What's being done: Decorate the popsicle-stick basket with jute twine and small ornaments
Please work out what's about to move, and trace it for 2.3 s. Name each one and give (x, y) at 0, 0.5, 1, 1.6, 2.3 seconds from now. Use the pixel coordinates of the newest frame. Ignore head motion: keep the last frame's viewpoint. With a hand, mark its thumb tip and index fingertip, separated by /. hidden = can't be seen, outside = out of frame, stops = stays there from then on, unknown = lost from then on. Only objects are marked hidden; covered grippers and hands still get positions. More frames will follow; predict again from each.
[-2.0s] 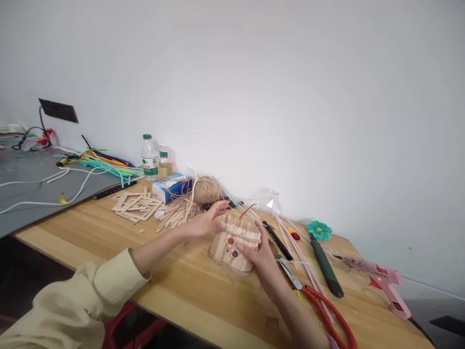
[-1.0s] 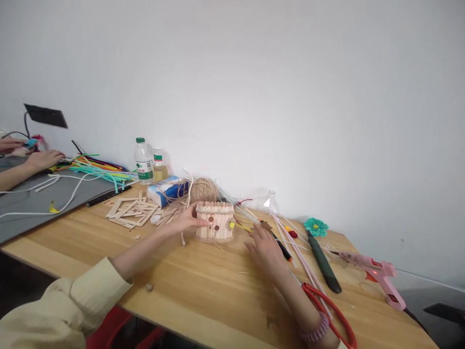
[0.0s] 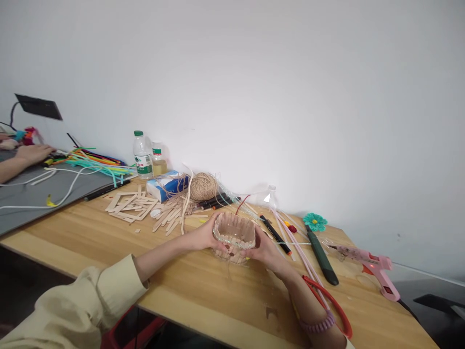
popsicle-stick basket: (234, 238) (242, 241) (233, 235) (216, 255) (214, 244)
left hand: (229, 254)/(229, 211) (229, 250)/(239, 215) (230, 245)/(230, 228) (217, 233)/(225, 220) (215, 258)/(219, 257)
right hand: (238, 252)/(239, 222) (250, 230)/(252, 212) (260, 249)/(256, 238) (241, 265)/(236, 254) (232, 248)/(225, 253)

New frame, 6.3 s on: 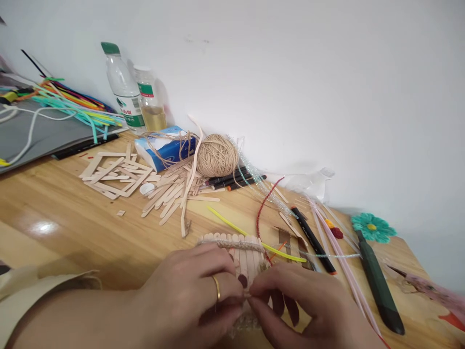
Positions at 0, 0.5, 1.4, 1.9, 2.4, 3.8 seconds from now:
left hand: (240, 291)/(243, 304) (236, 320)/(239, 330) (232, 288)/(235, 309) (234, 283)/(234, 296) (230, 279)/(236, 291) (246, 288)/(243, 301)
right hand: (258, 291)/(250, 311) (240, 293)/(250, 300) (243, 280)/(251, 291) (239, 283)/(250, 299) (248, 288)/(249, 295) (247, 297)/(246, 294)

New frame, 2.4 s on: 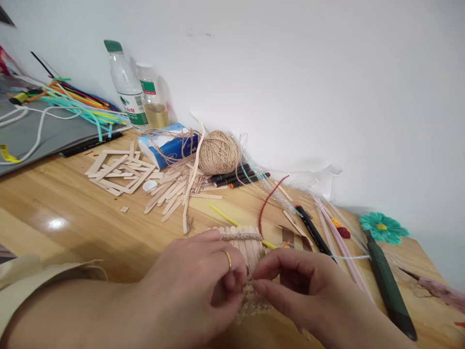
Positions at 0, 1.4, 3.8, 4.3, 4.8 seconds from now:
left hand: (231, 277)/(237, 289) (247, 286)/(243, 300) (234, 293)/(235, 310) (243, 285)/(233, 302) (240, 304)/(241, 317)
right hand: (249, 287)/(250, 294) (248, 296)/(247, 293) unknown

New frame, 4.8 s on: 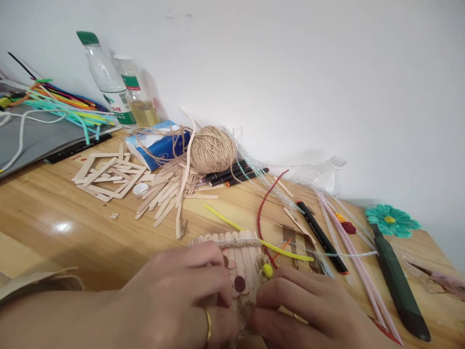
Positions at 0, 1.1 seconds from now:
left hand: (232, 321)/(233, 337) (232, 311)/(223, 327)

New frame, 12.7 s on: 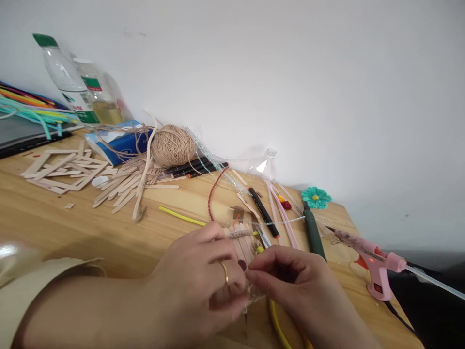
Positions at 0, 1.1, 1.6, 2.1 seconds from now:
left hand: (243, 282)/(239, 292) (238, 282)/(246, 294) (239, 278)/(240, 293) (240, 270)/(238, 289)
right hand: (245, 273)/(245, 278) (256, 275)/(248, 283) (256, 274)/(253, 289) (258, 274)/(249, 284)

